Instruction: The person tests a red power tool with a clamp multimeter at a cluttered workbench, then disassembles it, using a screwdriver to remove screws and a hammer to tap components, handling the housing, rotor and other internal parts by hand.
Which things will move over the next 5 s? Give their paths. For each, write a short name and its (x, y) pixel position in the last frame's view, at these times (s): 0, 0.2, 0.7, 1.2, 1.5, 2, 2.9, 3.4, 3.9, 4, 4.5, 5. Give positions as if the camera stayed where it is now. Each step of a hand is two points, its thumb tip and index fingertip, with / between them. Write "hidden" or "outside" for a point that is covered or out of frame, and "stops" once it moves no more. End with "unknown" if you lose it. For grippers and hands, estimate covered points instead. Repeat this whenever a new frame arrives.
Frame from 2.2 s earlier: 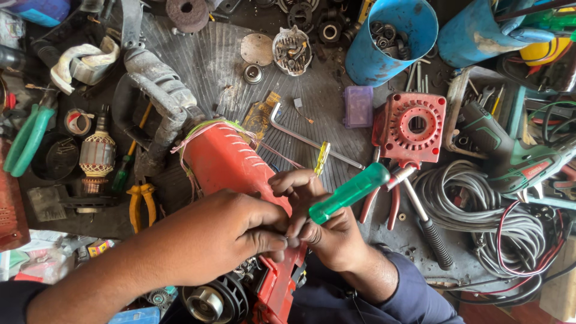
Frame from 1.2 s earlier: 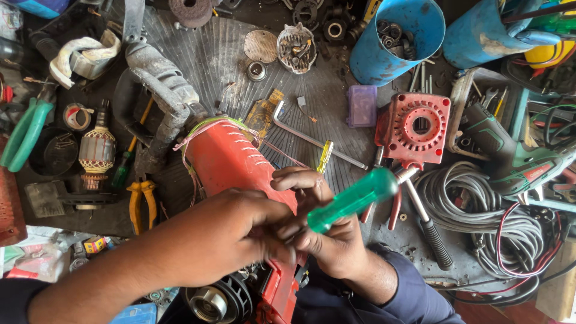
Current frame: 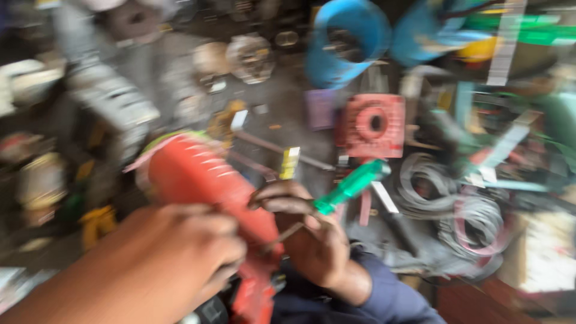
green-handled screwdriver: (342, 193) (344, 166) (270, 172) (260, 179) (260, 179) (260, 179) hidden hidden hidden hidden hidden hidden
red power tool housing: (216, 198) (210, 198) (209, 183) (209, 169) (212, 201) (211, 210) (208, 224) (220, 216) (206, 221) (217, 211) (218, 239) (249, 274)
rotor with black fan and bearing: (209, 313) (207, 311) (200, 304) (193, 296) (188, 290) (194, 303) (233, 270) (245, 250) (231, 265) (241, 255) outside (243, 307)
left hand: (212, 283)/(207, 272) (202, 276)/(197, 257) unknown
right hand: (308, 219)/(267, 208) (310, 195)/(278, 187) (281, 201)/(282, 182) (244, 223)/(258, 212) (246, 214)/(253, 205) (249, 114)/(255, 111) (308, 222)/(286, 207) (289, 199)/(277, 183) (269, 210)/(269, 191) (275, 207)/(277, 185) (273, 208)/(276, 191) (305, 288)/(304, 230)

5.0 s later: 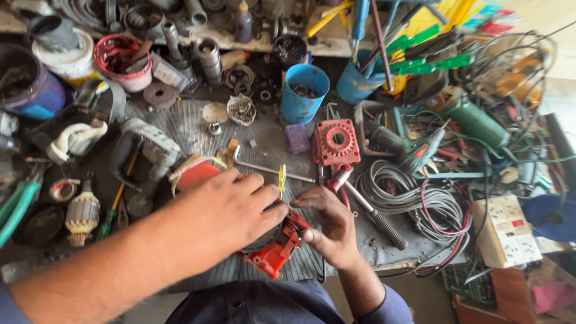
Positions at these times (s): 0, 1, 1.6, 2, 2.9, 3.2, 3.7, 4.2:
red power tool housing: (261, 236) (276, 241) (274, 248) (272, 252) (269, 261) (269, 254) (265, 265) (253, 218)
rotor with black fan and bearing: (261, 239) (257, 246) (255, 244) (256, 241) (253, 245) (252, 247) (230, 257) (241, 218)
left hand: (249, 231)/(277, 206) (238, 236)/(294, 205) (210, 253)/(279, 203) (216, 252)/(288, 194) (271, 259)/(279, 204) (285, 248)/(285, 200) (287, 229)/(274, 197) (259, 256)/(217, 166)
right hand: (305, 238)/(298, 206) (257, 272)/(315, 225) (254, 279)/(318, 219) (249, 282)/(298, 207) (247, 283)/(289, 214) (252, 281)/(294, 215) (242, 292)/(284, 226) (305, 216)/(287, 177)

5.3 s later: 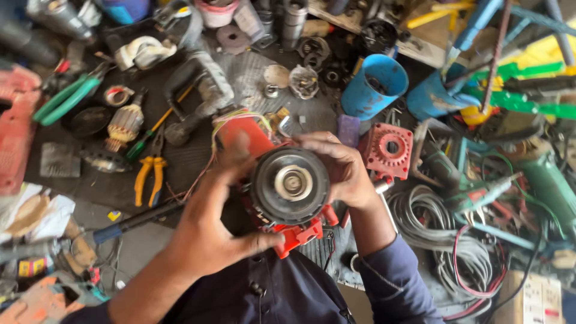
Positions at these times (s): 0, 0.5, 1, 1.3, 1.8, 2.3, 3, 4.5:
red power tool housing: (268, 176) (294, 220) (290, 223) (289, 223) (278, 220) (279, 214) (273, 182) (245, 182)
rotor with black fan and bearing: (290, 184) (301, 209) (294, 212) (293, 213) (275, 215) (244, 204) (141, 300) (114, 186)
left hand: (286, 236)/(253, 153) (298, 231)/(330, 178) (286, 237)/(309, 188) (286, 237)/(320, 186) (272, 231)/(322, 188) (285, 224)/(312, 162) outside/(119, 309) (137, 194)/(87, 144)
right hand: (328, 202)/(301, 142) (260, 239)/(328, 195) (258, 242)/(319, 199) (259, 241)/(324, 199) (252, 244)/(326, 197) (259, 243)/(330, 196) (296, 317)/(329, 274) (175, 309)/(193, 283)

